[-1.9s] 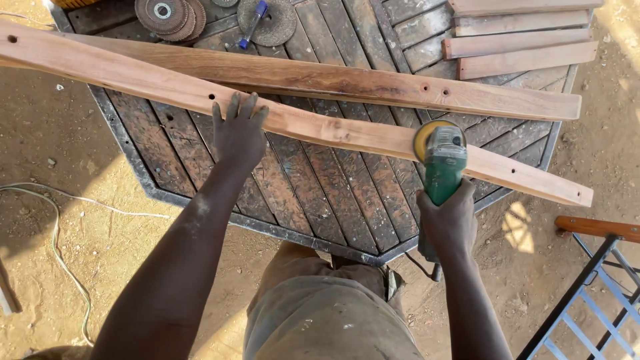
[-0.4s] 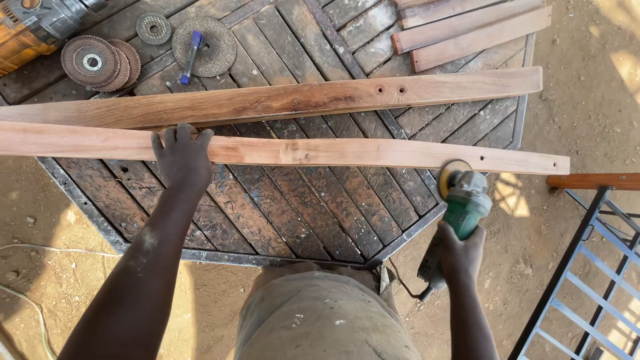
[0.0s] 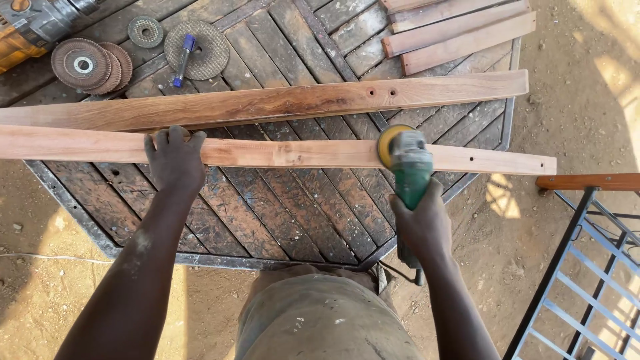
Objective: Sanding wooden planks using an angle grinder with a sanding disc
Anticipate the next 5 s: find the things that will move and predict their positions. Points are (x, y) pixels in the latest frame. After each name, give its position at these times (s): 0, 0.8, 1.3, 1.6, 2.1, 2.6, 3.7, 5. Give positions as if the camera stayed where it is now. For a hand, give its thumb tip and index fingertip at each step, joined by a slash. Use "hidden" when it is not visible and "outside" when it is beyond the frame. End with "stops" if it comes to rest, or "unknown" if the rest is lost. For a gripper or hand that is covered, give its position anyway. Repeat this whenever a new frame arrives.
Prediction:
green angle grinder with yellow sanding disc: (411, 180) (488, 188) (520, 202) (507, 187) (465, 195) (396, 202) (310, 240) (191, 248)
long curved pale wooden plank: (245, 153) (237, 153) (310, 168) (355, 170) (353, 172) (353, 176) (345, 174) (256, 192)
left hand: (202, 163)/(200, 140) (200, 156)/(208, 139) (291, 182)/(285, 158) (327, 179)/(330, 159) (264, 188)/(242, 153) (188, 212)/(149, 175) (145, 237)/(126, 199) outside
right hand: (389, 198)/(424, 186) (466, 198)/(492, 201) (495, 206)/(516, 214) (484, 198)/(520, 192) (443, 212)/(477, 203) (379, 222)/(410, 207) (307, 270)/(327, 239) (164, 276)/(206, 256)

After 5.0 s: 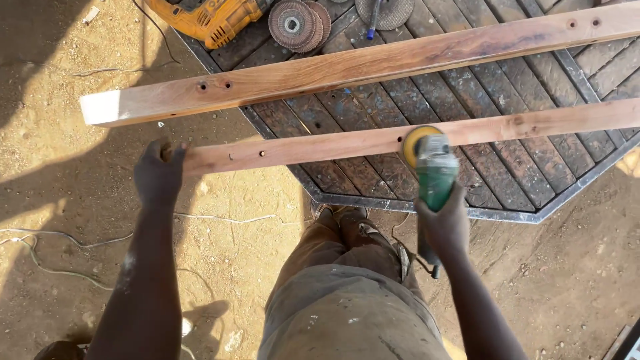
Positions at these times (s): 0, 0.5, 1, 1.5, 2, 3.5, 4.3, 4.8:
green angle grinder with yellow sanding disc: (436, 180) (456, 174) (410, 181) (303, 223) (281, 211) (204, 218) (365, 188) (341, 189)
long curved pale wooden plank: (465, 132) (466, 134) (456, 139) (452, 141) (425, 151) (416, 149) (435, 138) (455, 134)
left hand: (183, 144)/(168, 143) (179, 189)/(184, 197) (180, 214)/(204, 214) (201, 203)/(210, 200) (179, 176)/(196, 173) (158, 166)/(180, 160) (170, 158)/(183, 160) (175, 151)/(185, 164)
right hand: (414, 204)/(447, 187) (442, 199)/(469, 180) (396, 204)/(424, 183) (298, 254)/(323, 219) (264, 240)/(300, 208) (203, 251)/(225, 200) (339, 209)/(376, 193) (330, 219)/(361, 186)

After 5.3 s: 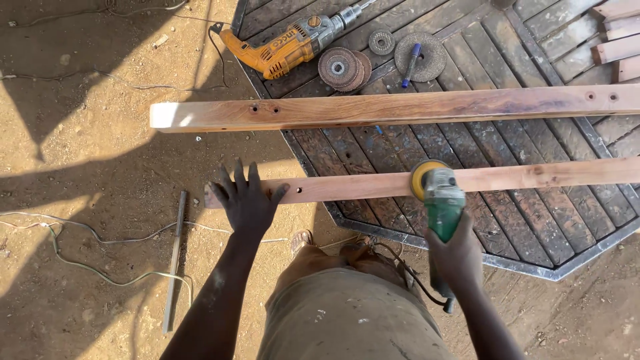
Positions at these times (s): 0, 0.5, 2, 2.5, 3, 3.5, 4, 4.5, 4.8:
green angle grinder with yellow sanding disc: (443, 210) (429, 216) (495, 222) (498, 212) (517, 203) (498, 217) (434, 207) (470, 216) (401, 221)
left hand: (288, 183)/(252, 164) (292, 191)/(261, 174) (291, 193)/(265, 185) (293, 194)/(267, 187) (294, 194)/(267, 187) (295, 193)/(267, 184) (250, 183)/(226, 185) (215, 180)/(216, 189) (174, 184)/(218, 183)
right hand: (424, 231)/(456, 217) (418, 242)/(447, 222) (475, 234)/(495, 233) (487, 227)/(506, 221) (498, 213)/(519, 212) (480, 235)/(502, 226) (421, 229)/(441, 226) (446, 232)/(474, 231) (380, 245)/(409, 233)

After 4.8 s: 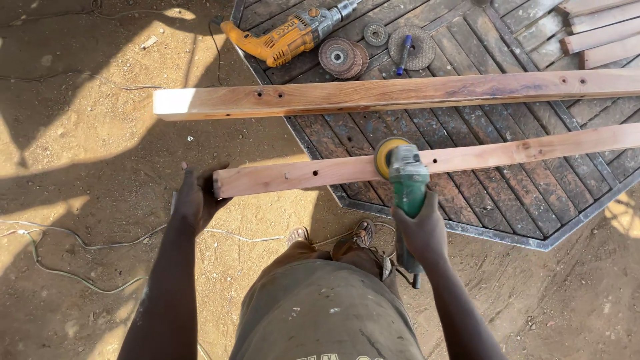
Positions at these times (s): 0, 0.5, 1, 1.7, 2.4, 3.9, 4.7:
green angle grinder with yellow sanding disc: (409, 188) (261, 197) (262, 201) (456, 238) (452, 210) (329, 191) (314, 188)
long curved pale wooden plank: (480, 156) (468, 157) (468, 156) (465, 152) (483, 175) (500, 164) (479, 165)
left hand: (185, 161)/(226, 163) (170, 167)/(227, 164) (170, 164)/(228, 163) (249, 199)/(227, 170) (256, 182)/(255, 199) (273, 161)/(288, 171) (322, 188)/(328, 222)
right hand: (391, 211)/(417, 200) (264, 224)/(280, 184) (268, 233)/(285, 191) (435, 246)/(452, 253) (427, 223)/(460, 217) (324, 217)/(345, 198) (311, 205)/(328, 197)

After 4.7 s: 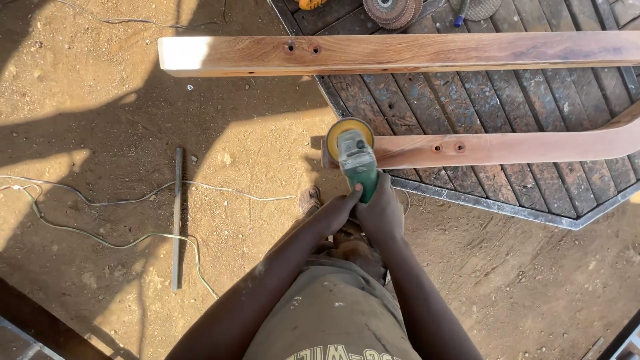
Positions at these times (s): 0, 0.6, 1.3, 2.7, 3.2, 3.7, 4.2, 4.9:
green angle grinder with yellow sanding disc: (360, 172) (390, 178) (390, 183) (397, 188) (413, 191) (452, 194) (373, 201) (445, 199)
long curved pale wooden plank: (545, 147) (545, 147) (545, 147) (545, 147) (545, 147) (526, 155) (514, 153) (528, 156)
left hand: (377, 178)/(369, 206) (381, 194)/(366, 197) (385, 197)/(366, 197) (391, 229)/(387, 225) (371, 212)/(379, 211) (315, 132)/(328, 129) (287, 132)/(328, 130) (288, 133)/(327, 131)
right hand: (357, 192)/(374, 182) (368, 197)/(398, 194) (377, 205)/(399, 201) (385, 220)/(412, 194) (395, 216)/(421, 194) (427, 211)/(457, 204) (361, 224)/(386, 200) (423, 215)/(450, 208)

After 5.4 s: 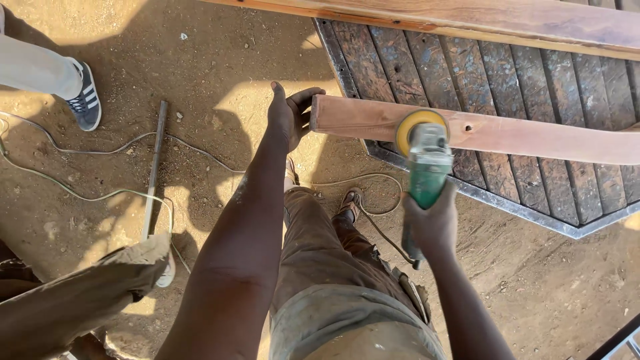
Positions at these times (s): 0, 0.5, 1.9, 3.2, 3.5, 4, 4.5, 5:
green angle grinder with yellow sanding disc: (428, 175) (424, 173) (438, 167) (531, 206) (428, 177) (514, 178) (440, 160) (494, 170)
long curved pale wooden plank: (545, 140) (549, 143) (569, 146) (575, 156) (572, 159) (569, 160) (559, 159) (541, 159)
left hand: (271, 85)/(319, 90) (271, 86)/(317, 89) (302, 94)/(313, 90) (301, 104)/(318, 100) (302, 112)/(315, 107) (307, 111)/(314, 108) stops
right hand: (402, 197)/(436, 183) (398, 200)/(428, 187) (419, 196)/(446, 173) (507, 215)/(526, 220) (414, 207)/(440, 185) (487, 196)/(517, 188) (421, 187)/(448, 169) (476, 190)/(501, 187)

